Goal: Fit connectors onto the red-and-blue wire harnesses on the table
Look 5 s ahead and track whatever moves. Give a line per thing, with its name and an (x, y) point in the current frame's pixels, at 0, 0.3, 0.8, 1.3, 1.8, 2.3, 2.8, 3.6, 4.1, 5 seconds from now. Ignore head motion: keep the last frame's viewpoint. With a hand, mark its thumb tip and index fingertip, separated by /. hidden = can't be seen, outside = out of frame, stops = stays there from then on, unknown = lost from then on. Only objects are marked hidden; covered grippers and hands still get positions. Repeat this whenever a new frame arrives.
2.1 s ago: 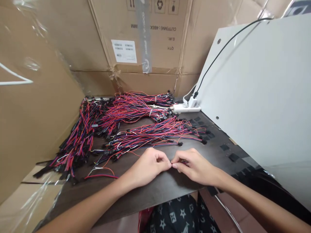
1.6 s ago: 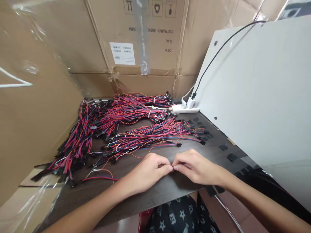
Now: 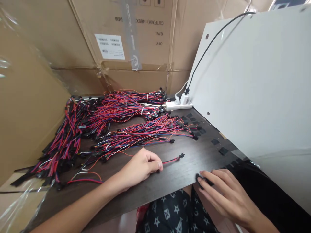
red-and-blue wire harness: (164, 163) (163, 165) (161, 173) (163, 169) (162, 170) (161, 170) (159, 169) (159, 168) (160, 166) (154, 164)
small black tape piece: (198, 177) (195, 178) (164, 176) (168, 174) (168, 166) (162, 165) (161, 165) (161, 165) (163, 161) (162, 161)
left hand: (166, 164)/(161, 173) (164, 167)/(162, 175) (161, 173)/(160, 183) (158, 170)/(163, 179) (157, 171)/(161, 181) (157, 170)/(160, 181) (157, 168)/(160, 177) (158, 167)/(158, 175) (158, 166)/(159, 173) (157, 167)/(161, 168)
right hand: (208, 186)/(200, 183) (212, 180)/(202, 183) (165, 174)/(166, 182) (167, 171)/(171, 178) (167, 163)/(168, 168) (163, 163)/(160, 166) (162, 164)/(160, 166) (160, 170)/(159, 159) (162, 167)/(159, 164) (160, 169)/(167, 168)

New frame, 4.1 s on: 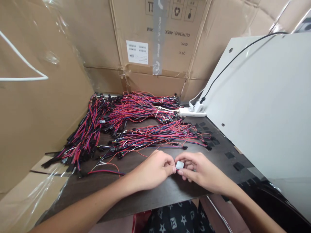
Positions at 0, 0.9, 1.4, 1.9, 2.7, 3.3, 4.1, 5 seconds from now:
small black tape piece: (180, 166) (182, 165) (183, 165) (181, 173) (179, 169) (178, 167) (184, 168) (182, 171)
left hand: (174, 169)/(174, 177) (173, 170)/(177, 172) (177, 169)/(175, 172) (175, 176)/(176, 175) (173, 170)/(174, 173) (174, 167)/(170, 175) (184, 170)/(180, 171) (182, 171)/(182, 176)
right hand: (178, 172)/(175, 168) (179, 172)/(184, 173) (179, 173)/(184, 168) (189, 171)/(185, 177) (179, 168)/(182, 174) (179, 165)/(177, 158) (188, 166)/(190, 159) (187, 171)/(184, 171)

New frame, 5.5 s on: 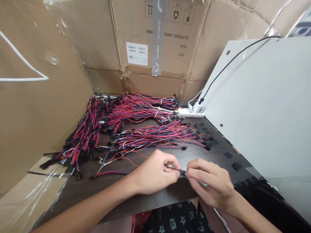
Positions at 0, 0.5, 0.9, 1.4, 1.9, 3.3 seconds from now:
red-and-blue wire harness: (173, 168) (173, 168) (172, 168) (173, 167) (178, 172) (179, 168)
left hand: (178, 176)/(180, 179) (181, 175)/(177, 175) (176, 173)/(175, 177) (175, 171)/(176, 175) (176, 170)/(174, 177) (177, 168)/(176, 176)
right hand: (191, 173)/(186, 178) (191, 177)/(185, 177) (186, 174)/(181, 176) (184, 170)/(181, 174) (181, 168)/(188, 183) (182, 169)/(182, 180)

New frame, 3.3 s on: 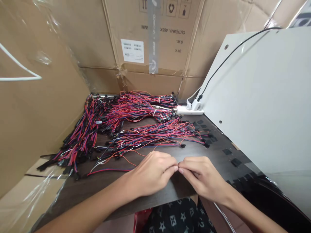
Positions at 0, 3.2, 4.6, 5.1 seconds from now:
red-and-blue wire harness: (177, 166) (174, 166) (163, 161) (162, 158)
left hand: (176, 167)/(175, 174) (176, 162)/(172, 174) (158, 162)/(158, 168) (160, 159)/(160, 166)

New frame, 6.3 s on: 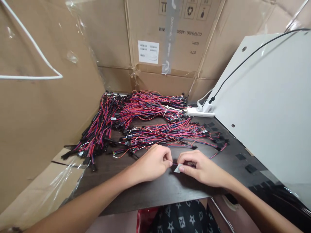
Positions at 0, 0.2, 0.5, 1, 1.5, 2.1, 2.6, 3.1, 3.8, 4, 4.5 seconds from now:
small black tape piece: (178, 169) (179, 158) (175, 159) (179, 160) (179, 161) (177, 164) (180, 158) (180, 156) (179, 157) (176, 161) (174, 157)
left hand: (169, 163)/(170, 167) (169, 162)/(170, 167) (168, 163)/(170, 167) (169, 162)/(170, 167) (170, 161)/(174, 169) (169, 161)/(173, 169) (172, 160)/(175, 165) (175, 161)/(176, 165) (174, 160)/(176, 167) (172, 161)/(174, 168) (176, 163)/(175, 167)
right hand: (178, 166)/(180, 172) (180, 159)/(176, 160) (178, 158)/(173, 158) (183, 160)/(178, 160) (182, 162)/(177, 160) (182, 170)/(176, 161) (184, 167)/(176, 160) (182, 159)/(176, 151) (178, 160)/(178, 152) (180, 162)/(178, 162) (185, 163)/(181, 172)

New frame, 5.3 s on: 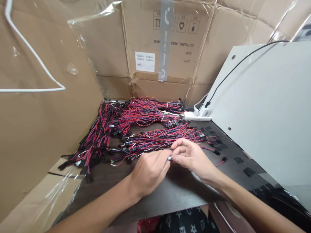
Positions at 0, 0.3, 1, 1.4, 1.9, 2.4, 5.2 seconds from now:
red-and-blue wire harness: (170, 159) (167, 160) (175, 165) (172, 162) (172, 161) (176, 159) (91, 111)
small black tape piece: (170, 158) (170, 158) (175, 165) (173, 162) hidden hidden hidden
left hand: (167, 160)/(171, 162) (170, 161)/(171, 161) (174, 166)/(173, 169) (168, 165)/(172, 169) (168, 162)/(166, 172) (168, 158)/(168, 164) (113, 90)/(114, 91)
right hand: (171, 158)/(173, 149) (173, 159)/(174, 148) (177, 171)/(176, 161) (177, 162)/(175, 165) (178, 164)/(180, 171) (204, 157)/(203, 163) unknown

